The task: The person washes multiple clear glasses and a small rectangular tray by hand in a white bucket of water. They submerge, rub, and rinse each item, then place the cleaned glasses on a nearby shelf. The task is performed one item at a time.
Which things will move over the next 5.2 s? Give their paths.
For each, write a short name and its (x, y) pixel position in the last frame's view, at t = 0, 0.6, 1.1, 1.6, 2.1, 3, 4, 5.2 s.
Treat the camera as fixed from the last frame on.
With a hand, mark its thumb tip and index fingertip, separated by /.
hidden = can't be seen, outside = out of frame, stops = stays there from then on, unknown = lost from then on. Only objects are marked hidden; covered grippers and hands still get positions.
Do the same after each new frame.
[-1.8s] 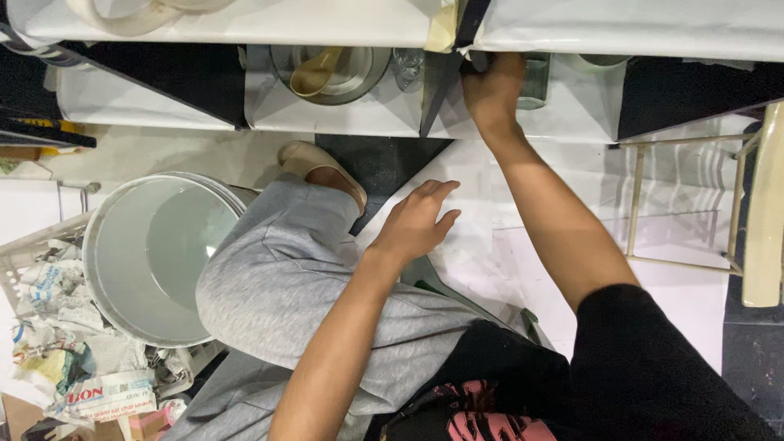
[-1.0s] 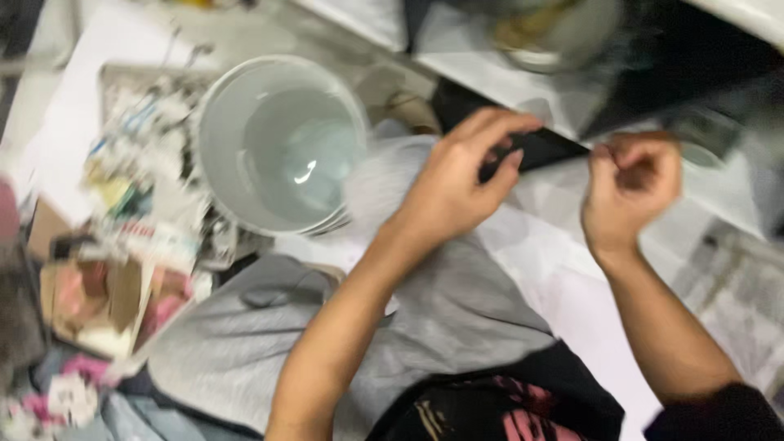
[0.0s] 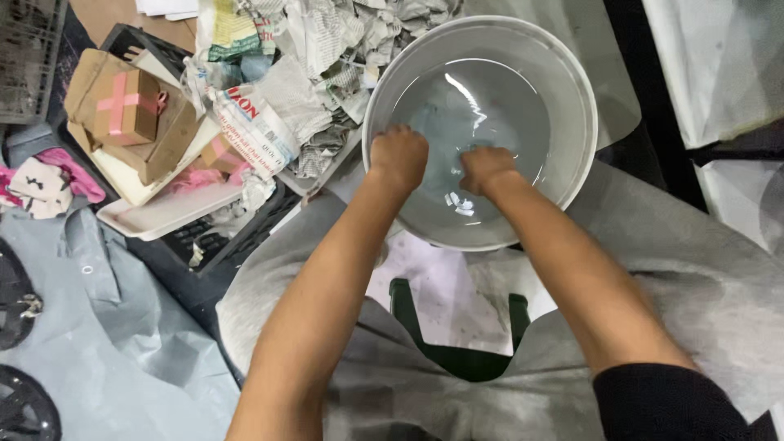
tall clear drinking glass: hidden hidden (430, 123) (433, 121) (460, 115) (449, 117) (465, 130) (452, 142)
left hand: (411, 162)/(409, 151) (415, 178)/(408, 170) (418, 185)/(418, 178) (418, 179)/(407, 150) (435, 189)/(414, 131) (408, 88)/(406, 114) (478, 164)/(454, 137) (429, 96)/(444, 127)
right hand: (462, 187)/(468, 169) (424, 144)/(425, 115) (418, 152)/(427, 134) (426, 150)/(425, 95) (456, 103)/(468, 74) (491, 83)/(490, 103) (496, 83)/(497, 104) (435, 142)/(453, 109)

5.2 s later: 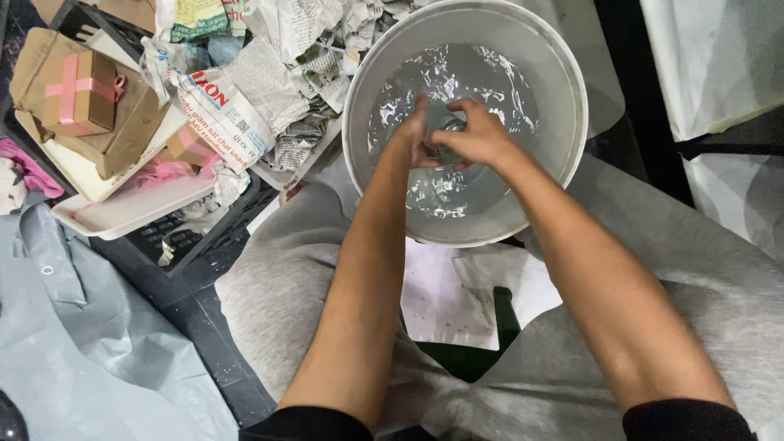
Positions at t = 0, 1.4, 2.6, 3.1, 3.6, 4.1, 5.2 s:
tall clear drinking glass: (446, 141) (450, 119) (448, 113) (460, 114) (451, 148) (440, 131) (449, 136)
left hand: (423, 93)/(435, 126) (442, 78)/(467, 86) (419, 83)/(425, 95) (436, 116)/(447, 118) (410, 77)/(420, 86) (406, 97)/(404, 125) (453, 95)/(408, 93)
right hand: (433, 140)/(450, 106) (441, 136)/(457, 90) (471, 175)/(480, 125) (461, 159)/(490, 96) (441, 133)/(440, 146) (442, 180)/(454, 114) (466, 111)/(451, 141)

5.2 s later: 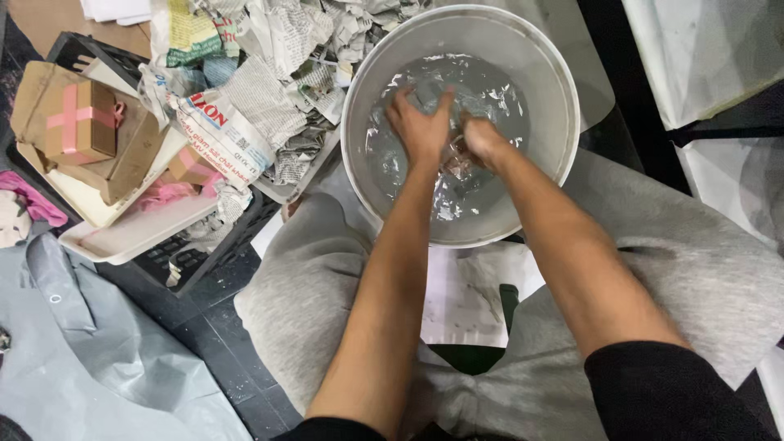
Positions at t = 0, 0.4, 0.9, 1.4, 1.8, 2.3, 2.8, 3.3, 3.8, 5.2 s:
tall clear drinking glass: (446, 132) (447, 135) (451, 130) (455, 136) (469, 131) (475, 120) (488, 146) (517, 179) (474, 100) (479, 89)
left hand: (450, 92)/(407, 91) (399, 98)/(421, 102) (411, 95)/(426, 103) (432, 92)/(445, 114) (478, 131)/(480, 132) (447, 156)/(449, 131) (446, 132)/(438, 97) (458, 179)/(480, 94) (481, 163)/(446, 67) (436, 193)/(423, 114)
right hand: (462, 108)/(448, 138) (460, 93)/(451, 109) (471, 96)/(454, 121) (454, 95)/(459, 104) (455, 100)/(458, 106) (460, 139)/(483, 98) (462, 150)/(477, 136) (473, 137)/(480, 170) (508, 111)/(492, 96) (435, 117)/(471, 64)

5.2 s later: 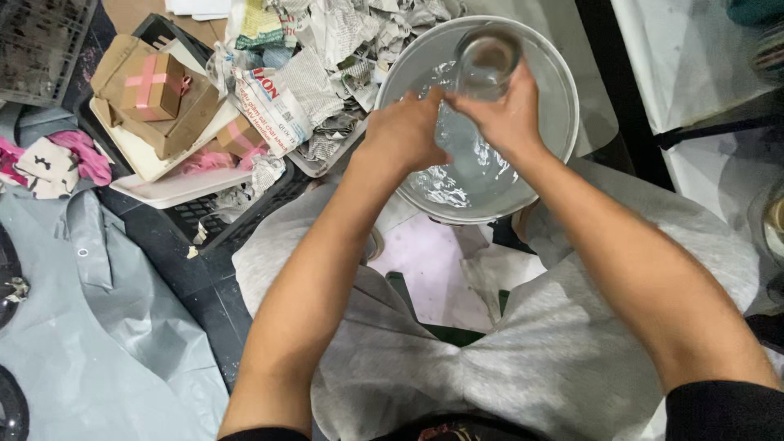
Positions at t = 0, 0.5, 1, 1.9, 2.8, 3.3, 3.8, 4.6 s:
tall clear drinking glass: (485, 65) (491, 56) (474, 55) (476, 70) (476, 83) (454, 128) (538, 77) outside
left hand: (444, 162)/(434, 90) (438, 165)/(429, 95) (440, 164)/(425, 98) (443, 157)/(428, 94) (443, 160)/(429, 100) (450, 113)/(465, 120) (532, 69)/(568, 41) outside
right hand: (446, 89)/(479, 43) (453, 88)/(489, 32) (440, 92)/(482, 34) (451, 95)/(487, 50) (452, 105)/(492, 50) (452, 129)/(463, 91) (585, 201)/(610, 146) (694, 439)/outside

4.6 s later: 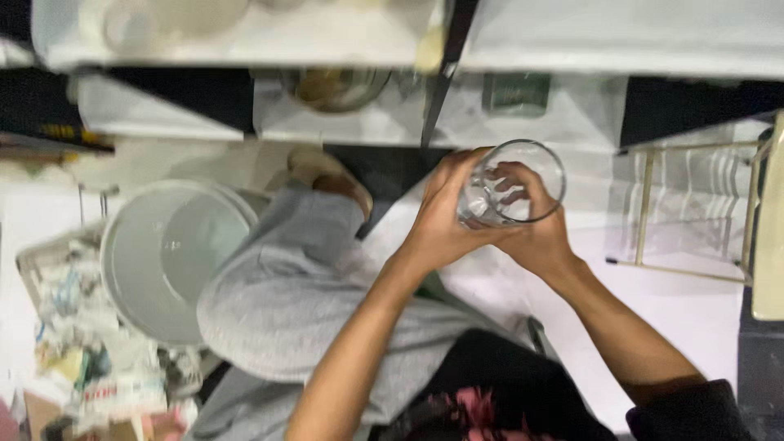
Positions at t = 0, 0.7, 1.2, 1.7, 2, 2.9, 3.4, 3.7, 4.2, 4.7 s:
tall clear drinking glass: (506, 186) (474, 85) hidden hidden hidden hidden hidden hidden hidden hidden
tall clear drinking glass: hidden hidden hidden (238, 268) (238, 268) (238, 268) (266, 241) (248, 242) (199, 264) (212, 256)
left hand: (507, 233)/(481, 148) (483, 143)/(449, 101) (456, 204)/(463, 157) (192, 307)/(164, 278) (57, 362)/(31, 341) (162, 318)/(140, 305) (179, 301)/(157, 295) (189, 293)/(172, 286) (239, 279)/(206, 278) (237, 258)/(221, 270)
right hand: (471, 226)/(501, 165) (458, 96)/(485, 71) (469, 120)/(509, 90) (260, 228)/(288, 241) (80, 339)/(71, 320) (247, 260)/(235, 255) (285, 260)/(266, 242) (268, 259)/(239, 236) (199, 272)/(191, 259) (194, 246)/(216, 241)

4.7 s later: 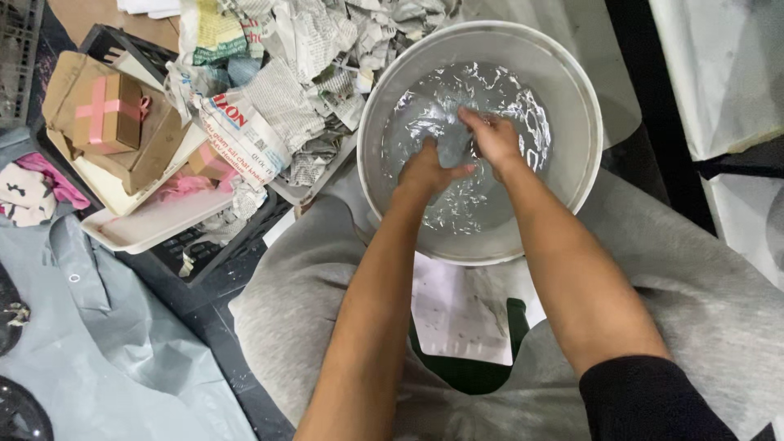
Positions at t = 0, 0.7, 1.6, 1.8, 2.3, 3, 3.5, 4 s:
tall clear drinking glass: (453, 137) (456, 174) (465, 140) (468, 158) (468, 161) (465, 162) (470, 143) (475, 137)
left hand: (468, 175)/(428, 143) (466, 136)/(439, 144) (492, 151)/(462, 132) (488, 131)/(470, 119) (451, 115)/(471, 143) (458, 131)/(419, 134) (481, 134)/(486, 146) (446, 108)/(462, 141)
right hand: (463, 114)/(466, 125) (463, 124)/(490, 129) (491, 109)/(466, 122) (490, 108)/(463, 125) (484, 104)/(470, 125) (472, 134)/(473, 158) (513, 121)/(522, 123) (494, 107)/(506, 111)

